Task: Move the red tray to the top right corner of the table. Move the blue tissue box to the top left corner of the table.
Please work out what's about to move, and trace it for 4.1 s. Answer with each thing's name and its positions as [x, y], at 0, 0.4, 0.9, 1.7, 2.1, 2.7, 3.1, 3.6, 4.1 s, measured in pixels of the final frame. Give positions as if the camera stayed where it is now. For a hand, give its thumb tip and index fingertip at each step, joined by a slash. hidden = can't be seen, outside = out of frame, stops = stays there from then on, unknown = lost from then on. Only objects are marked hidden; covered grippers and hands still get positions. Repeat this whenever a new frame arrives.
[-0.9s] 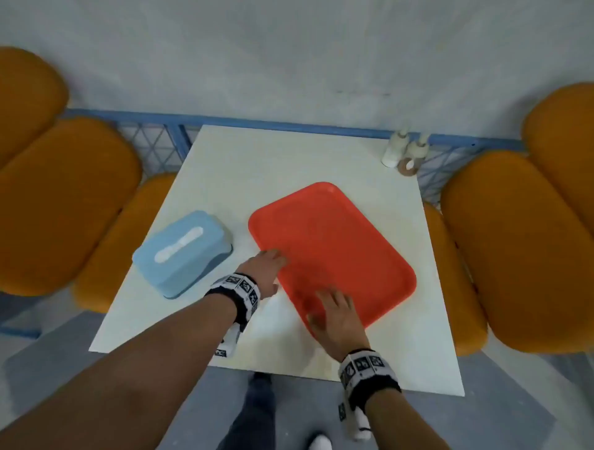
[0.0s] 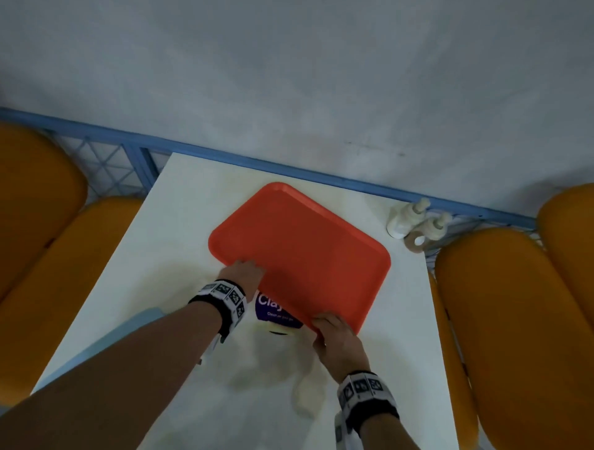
red plastic tray: [300, 257] [299, 252] [297, 234] [311, 230] [314, 226] [314, 227] [317, 227] stops
light blue tissue box: [107, 341] [107, 341] [107, 341] [107, 341] [107, 341] [107, 341] [107, 341] [107, 341] [160, 348]
left hand: [244, 283]/[258, 277] [240, 278]/[253, 245] [272, 282]/[265, 263] [283, 270]/[277, 251] [287, 262]/[280, 244] [287, 264]/[280, 246] [286, 263]/[276, 244] [121, 349]/[131, 317] outside/[40, 363]
right hand: [321, 342]/[311, 324] [315, 327]/[309, 315] [343, 277]/[343, 265] [351, 280]/[354, 264] [354, 274]/[356, 258] [354, 275]/[355, 259] [352, 273]/[357, 260] [252, 391]/[251, 376] [108, 402]/[181, 332]

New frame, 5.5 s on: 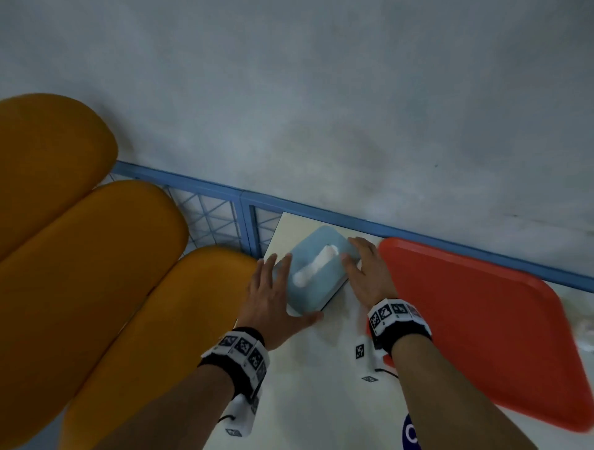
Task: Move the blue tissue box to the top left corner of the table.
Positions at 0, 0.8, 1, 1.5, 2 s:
light blue tissue box: [316, 269] [317, 247] [318, 233] [319, 228] [322, 228]
left hand: [320, 316]/[288, 257] [284, 253]/[290, 241] [283, 238]/[293, 227] [283, 231]/[282, 220] [283, 226]/[285, 222]
right hand: [344, 256]/[351, 241] [336, 273]/[335, 261] [341, 253]/[339, 241] [346, 246]/[347, 231] [349, 247]/[349, 231]

